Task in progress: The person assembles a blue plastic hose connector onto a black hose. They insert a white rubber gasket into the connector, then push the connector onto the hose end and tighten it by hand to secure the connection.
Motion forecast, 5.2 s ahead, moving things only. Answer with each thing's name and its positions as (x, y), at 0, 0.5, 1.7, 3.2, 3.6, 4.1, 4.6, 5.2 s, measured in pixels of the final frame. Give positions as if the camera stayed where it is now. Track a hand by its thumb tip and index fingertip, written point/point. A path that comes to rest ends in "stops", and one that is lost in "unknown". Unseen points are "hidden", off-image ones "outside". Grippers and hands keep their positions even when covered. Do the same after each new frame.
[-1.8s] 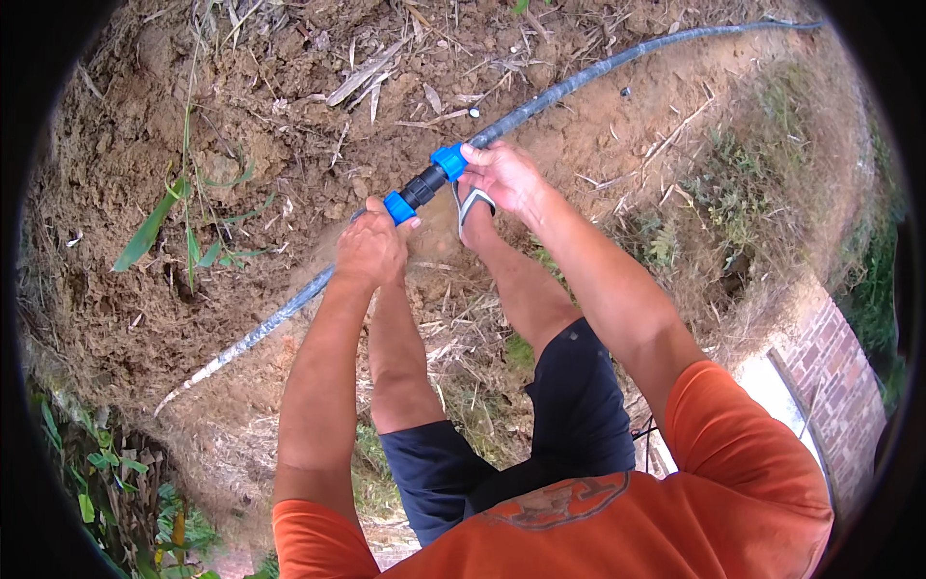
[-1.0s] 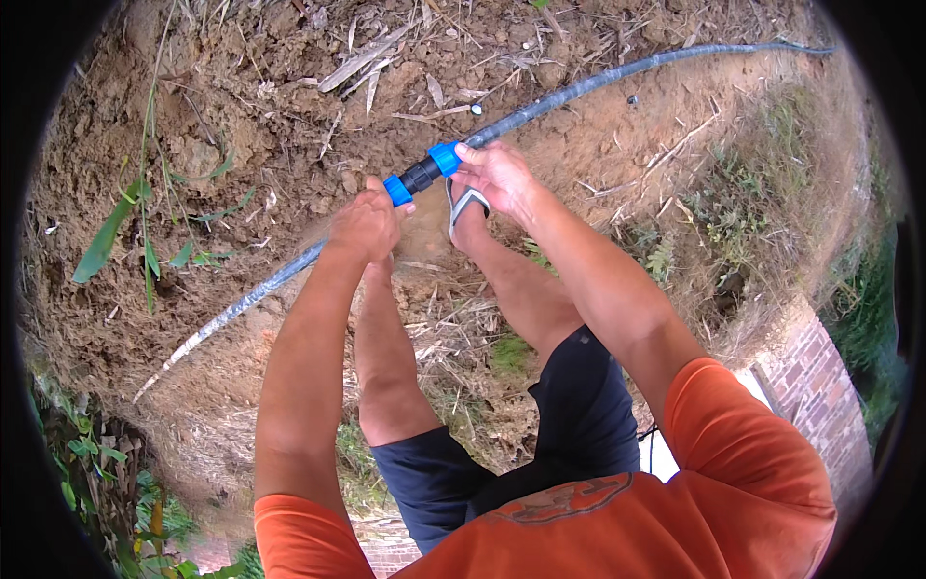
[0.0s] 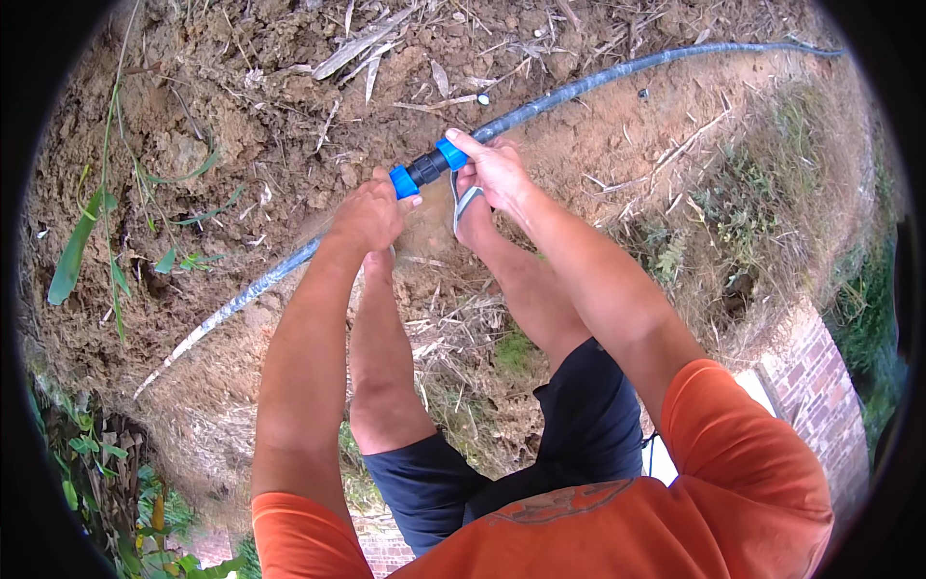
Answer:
blue and black hose connector: (428, 168) (429, 163) (420, 162) (440, 178) (434, 182) (438, 190) (443, 193) (449, 195)
mottled grey-black hose: (590, 83) (592, 83) (581, 79) (601, 88) (578, 94) (591, 97) (602, 97) (608, 105)
grey-black hose with pale muddy stretch: (249, 294) (250, 292) (252, 288) (273, 277) (273, 280) (267, 285) (285, 280) (287, 276)
left hand: (418, 200)/(380, 189) (417, 194)/(377, 183) (409, 193)/(372, 182) (417, 204)/(409, 200) (414, 206)/(408, 203) (421, 229)/(425, 222) (425, 218)/(417, 207) (426, 219)/(417, 208)
right hand: (449, 133)/(457, 151) (457, 145)/(454, 141) (427, 151)/(441, 160) (480, 187)/(475, 181) (460, 166)/(455, 157) (466, 181)/(461, 167) (481, 202)/(479, 192) (486, 208)/(487, 198)

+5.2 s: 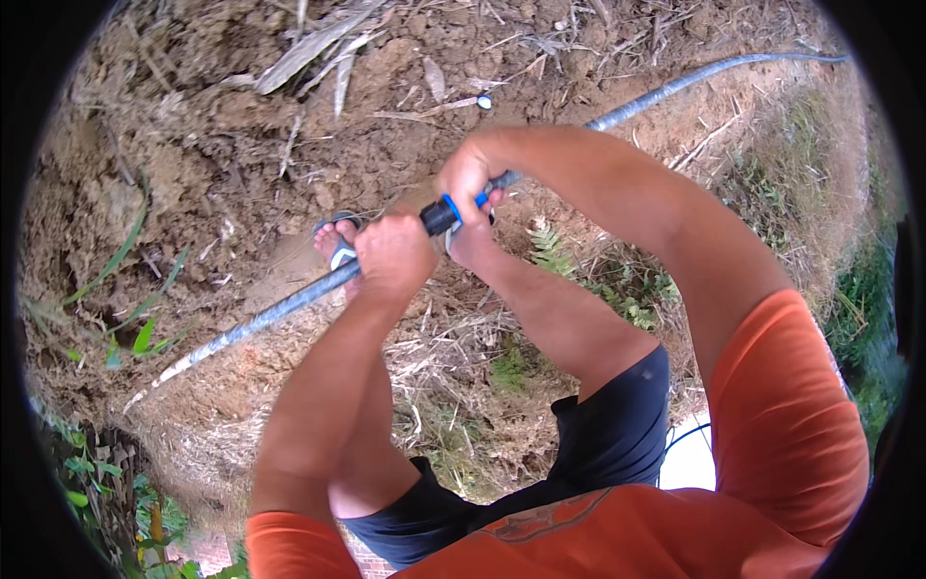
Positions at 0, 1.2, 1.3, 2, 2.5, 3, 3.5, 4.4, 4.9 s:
blue and black hose connector: (438, 217) (437, 229) (436, 227) (450, 231) (443, 217) (446, 232) (447, 234) (443, 237) (439, 232)
mottled grey-black hose: (622, 113) (608, 122) (606, 121) (627, 118) (610, 115) (618, 132) (618, 132) (610, 133) (620, 133)
grey-black hose with pale muddy stretch: (263, 318) (223, 354) (223, 355) (267, 341) (254, 335) (262, 343) (273, 338) (274, 339) (266, 331)
left hand: (413, 243)/(402, 231) (432, 266)/(422, 258) (430, 264)/(421, 254) (451, 245)/(435, 231) (442, 241)/(431, 244) (443, 255)/(431, 252) (446, 254)/(426, 242) stops
right hand: (482, 232)/(482, 220) (458, 214)/(456, 202) (457, 214)/(456, 201) (486, 246)/(479, 233) (461, 210)/(457, 192) (474, 231)/(468, 212) (479, 236)/(476, 228) (474, 237)/(474, 224) (462, 232)/(457, 215)

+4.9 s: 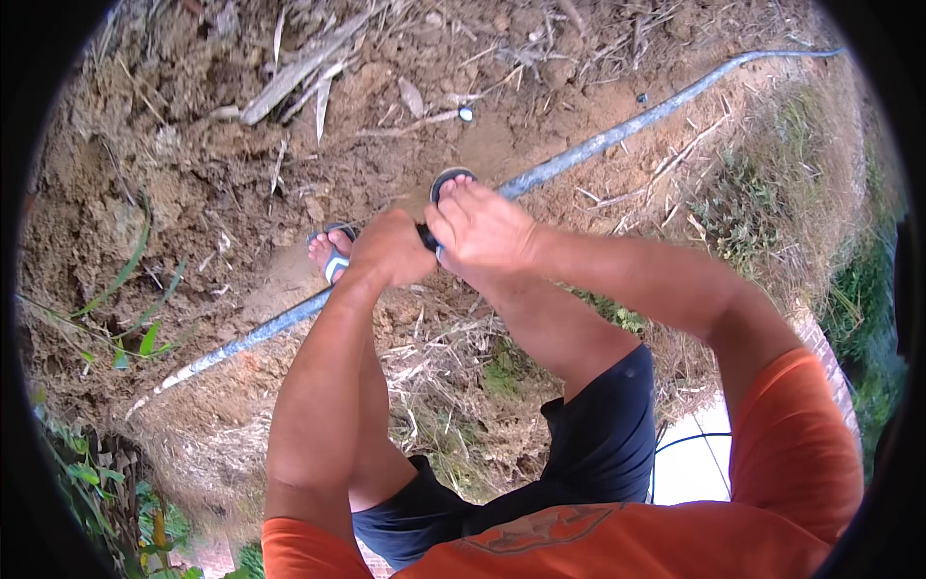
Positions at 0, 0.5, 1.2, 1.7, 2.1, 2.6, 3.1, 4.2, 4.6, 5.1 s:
blue and black hose connector: (428, 237) (441, 250) (427, 246) (420, 251) (414, 282) (446, 268) hidden (409, 262) (408, 251) (409, 249)
mottled grey-black hose: (608, 139) (604, 152) (603, 143) (589, 151) (600, 162) (601, 166) (608, 160) (586, 160) (589, 154) (592, 151)
grey-black hose with pale muddy stretch: (260, 333) (278, 340) (268, 340) (253, 342) (227, 360) (242, 369) (290, 352) (202, 374) (233, 350) (254, 349)
left hand: (431, 257)/(417, 250) (438, 266)/(423, 258) (432, 256)/(413, 244) (438, 276)/(424, 263) (459, 293)/(444, 292) (451, 284)/(443, 263) (459, 287)/(447, 277) (407, 290)/(407, 283) (412, 285)/(401, 264) (414, 259)/(392, 250)
right hand: (451, 238)/(445, 221) (469, 239)/(455, 221) (449, 230)/(447, 214) (436, 246)/(435, 226) (451, 253)/(450, 239) (460, 262)/(460, 252) (477, 275)/(475, 263) (442, 264)/(441, 253) (441, 255)/(440, 242) (441, 264)/(438, 248)

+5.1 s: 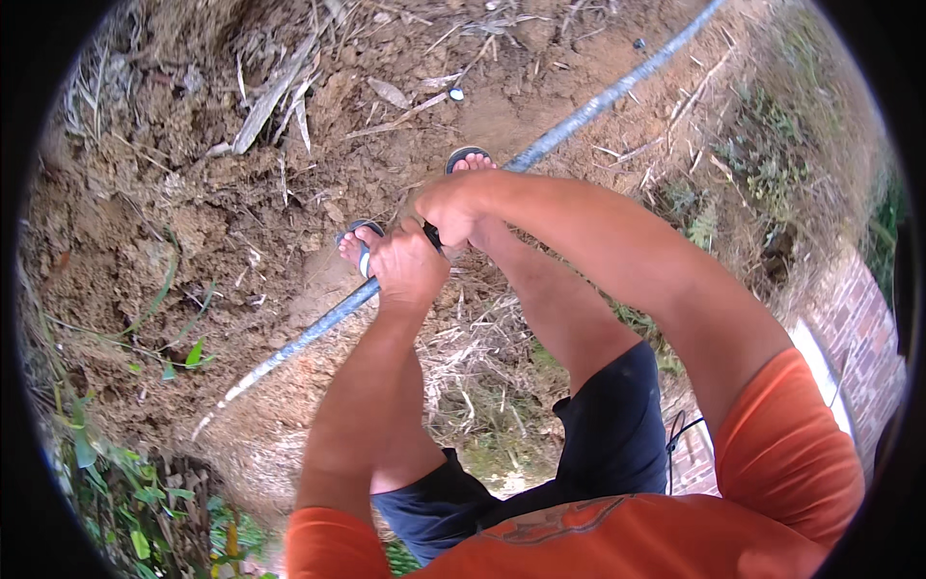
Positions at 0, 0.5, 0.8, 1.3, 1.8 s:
blue and black hose connector: (431, 233) (419, 261) (433, 246) (418, 243) (421, 256)
mottled grey-black hose: (593, 107) (574, 129) (595, 114) (581, 117) (562, 136)
grey-black hose with pale muddy stretch: (297, 346) (340, 328) (293, 357) (252, 404) (327, 358)
left hand: (440, 242)/(416, 236) (431, 285)/(429, 280) (442, 250)/(410, 235) (414, 278)/(406, 259) (441, 267)/(399, 268)
right hand: (463, 242)/(459, 228) (448, 260)/(446, 248) (470, 254)/(466, 241) (448, 240)/(436, 216) (373, 279)/(403, 262)

